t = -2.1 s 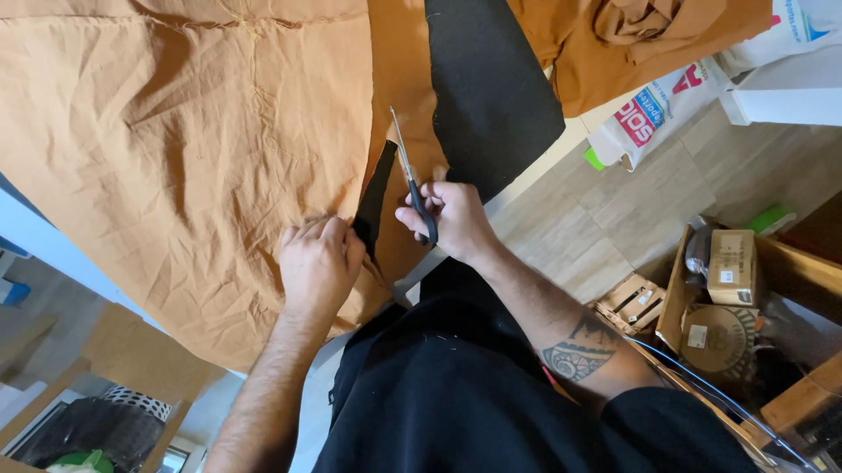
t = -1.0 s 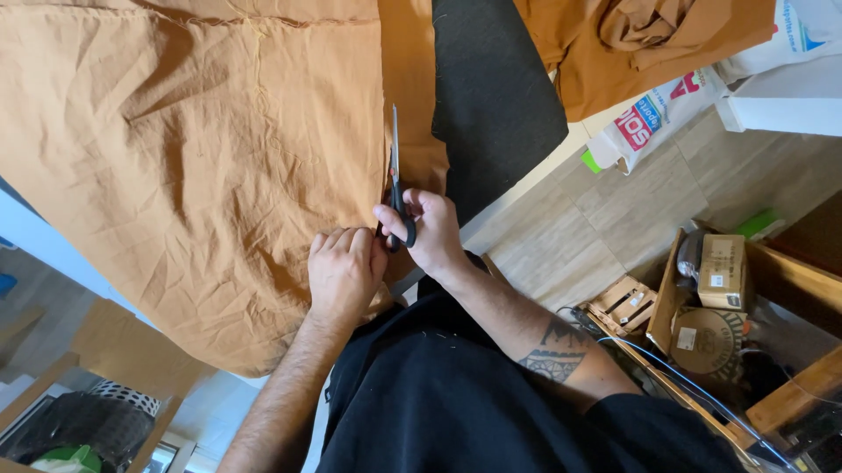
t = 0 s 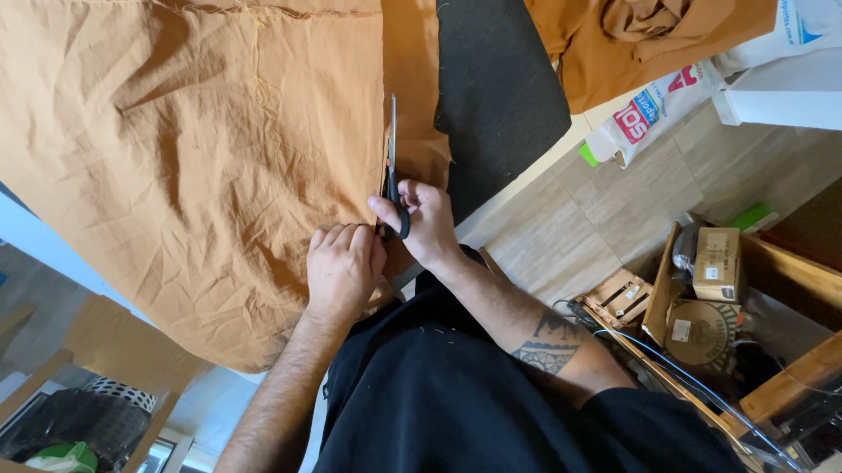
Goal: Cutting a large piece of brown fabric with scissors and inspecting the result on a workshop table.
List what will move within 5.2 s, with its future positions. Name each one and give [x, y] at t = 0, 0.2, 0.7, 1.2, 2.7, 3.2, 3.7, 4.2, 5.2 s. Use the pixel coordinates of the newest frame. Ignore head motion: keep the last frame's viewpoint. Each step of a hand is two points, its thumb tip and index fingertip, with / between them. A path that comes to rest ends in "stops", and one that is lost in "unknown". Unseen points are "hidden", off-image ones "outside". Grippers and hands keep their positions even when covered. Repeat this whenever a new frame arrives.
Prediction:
large brown fabric with zipper: [221, 155] [221, 156] [220, 158] [221, 160] [245, 143] [193, 182] [230, 153] [248, 141] [166, 211]
black-handled scissors: [392, 181] [390, 180] [391, 188] [393, 185] [394, 234] [437, 249] [323, 164] [477, 105] [484, 134]
left hand: [375, 237]/[367, 247] [375, 238]/[367, 246] [376, 237]/[367, 245] [376, 238]/[367, 246] [161, 291]/[162, 282] [325, 319]/[311, 300] [273, 322]/[266, 318] [269, 322]/[272, 316] [188, 458]/[190, 442]
right hand: [374, 198]/[391, 212] [371, 200]/[389, 212] [374, 207]/[394, 219] [375, 201]/[387, 212] [385, 258]/[397, 252] [414, 266]/[429, 239] [338, 191]/[341, 131] [476, 150]/[500, 68] [404, 125]/[412, 105]

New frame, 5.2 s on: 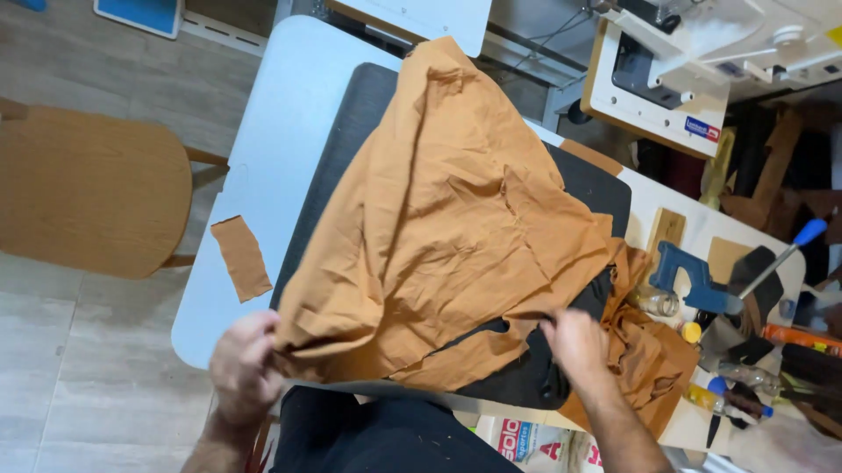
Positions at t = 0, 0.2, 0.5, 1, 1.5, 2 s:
large brown fabric with zipper: [441, 230] [422, 231] [401, 246] [462, 279] [459, 291] [447, 282]
left hand: [259, 349]/[276, 340] [364, 398]/[364, 396] [352, 407]/[347, 411] [208, 362]/[230, 355] [336, 412]/[332, 402] [337, 320]/[331, 299]
right hand: [541, 324]/[550, 321] [491, 120]/[493, 120] [451, 62]/[444, 67] [770, 122]/[781, 125] [613, 285]/[619, 282] [581, 245]/[599, 231]

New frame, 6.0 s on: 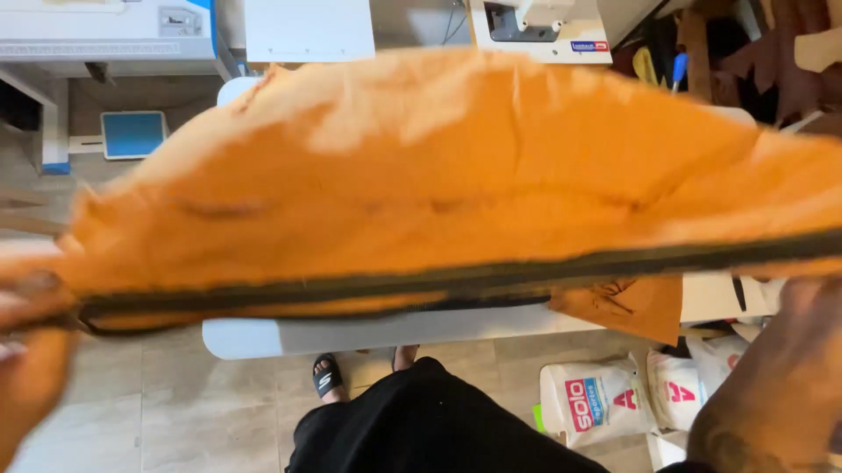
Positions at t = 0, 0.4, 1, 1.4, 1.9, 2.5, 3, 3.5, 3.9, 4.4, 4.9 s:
large brown fabric with zipper: [421, 197] [388, 250] [397, 231] [394, 225] [412, 213] [397, 210] [391, 214] [378, 213] [382, 214] [389, 212] [410, 210]
left hand: [90, 311]/[88, 319] [213, 385]/[233, 375] [263, 332]/[257, 319] [272, 197]/[258, 200] [295, 172]/[281, 174] [251, 163]/[251, 167] [245, 174]/[246, 176] [252, 158]/[251, 162] [258, 143]/[257, 140] [240, 136]/[239, 136] [282, 135]/[274, 140]
right hand: outside/[838, 177] [565, 395]/[559, 395] [516, 392]/[521, 394] [544, 252]/[549, 249] [536, 183]/[539, 184] [524, 182]/[530, 183] [514, 179]/[517, 179] [513, 176]/[516, 180] [514, 150]/[530, 139] [549, 150]/[551, 150] [545, 162]/[554, 159]

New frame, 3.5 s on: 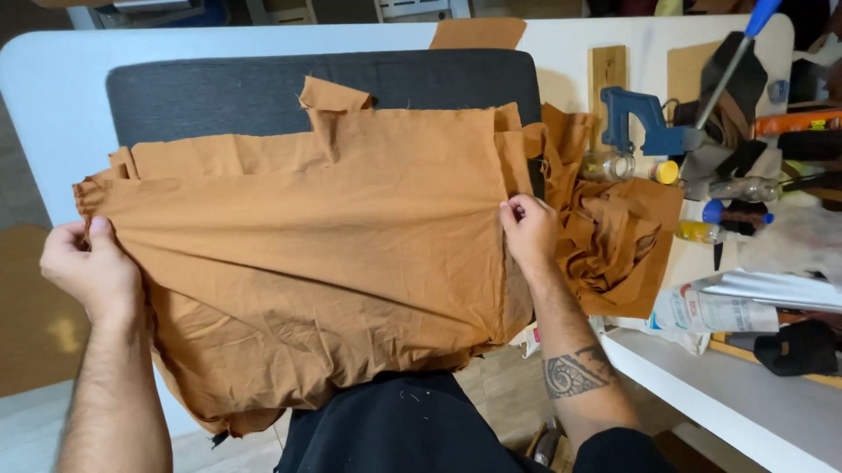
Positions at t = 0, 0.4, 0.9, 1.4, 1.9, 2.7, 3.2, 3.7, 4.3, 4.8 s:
large brown fabric with zipper: [322, 256] [328, 251] [337, 250] [365, 240] [349, 245] [331, 236] [335, 247] [344, 248] [343, 282] [365, 279]
left hand: [103, 220]/[105, 226] [105, 185]/[103, 172] [69, 179]/[65, 182] [141, 178]/[129, 190] [79, 176]/[76, 185] [113, 170]/[109, 171] [80, 173]/[77, 165] [97, 197]/[98, 200] [151, 424]/[134, 432] [228, 450]/[202, 437]
right hand: [502, 203]/[505, 209] [504, 161]/[527, 143] [551, 156]/[554, 155] [543, 165]/[554, 157] [540, 165]/[550, 163] [535, 174]/[553, 163] [537, 175]/[548, 169] [554, 194]/[557, 193] [515, 377]/[516, 379] [470, 383]/[476, 378]

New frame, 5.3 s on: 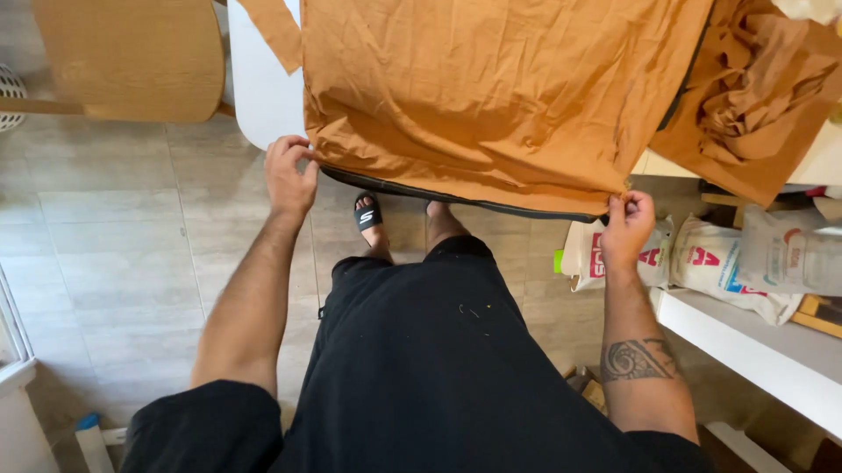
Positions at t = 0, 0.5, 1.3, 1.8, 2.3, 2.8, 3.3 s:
large brown fabric with zipper: [480, 85] [466, 77] [462, 75] [462, 63] [488, 42] [475, 25] outside
left hand: [316, 162]/[313, 163] [278, 133]/[276, 99] [243, 88]/[248, 83] [253, 118]/[251, 119] [247, 100]/[257, 82] [195, 89]/[199, 89] outside
right hand: [618, 200]/[625, 198] [620, 205]/[639, 190] [637, 218]/[644, 190] [630, 192]/[642, 204] [679, 187]/[692, 194] [717, 190]/[722, 215] [829, 57]/[841, 52]

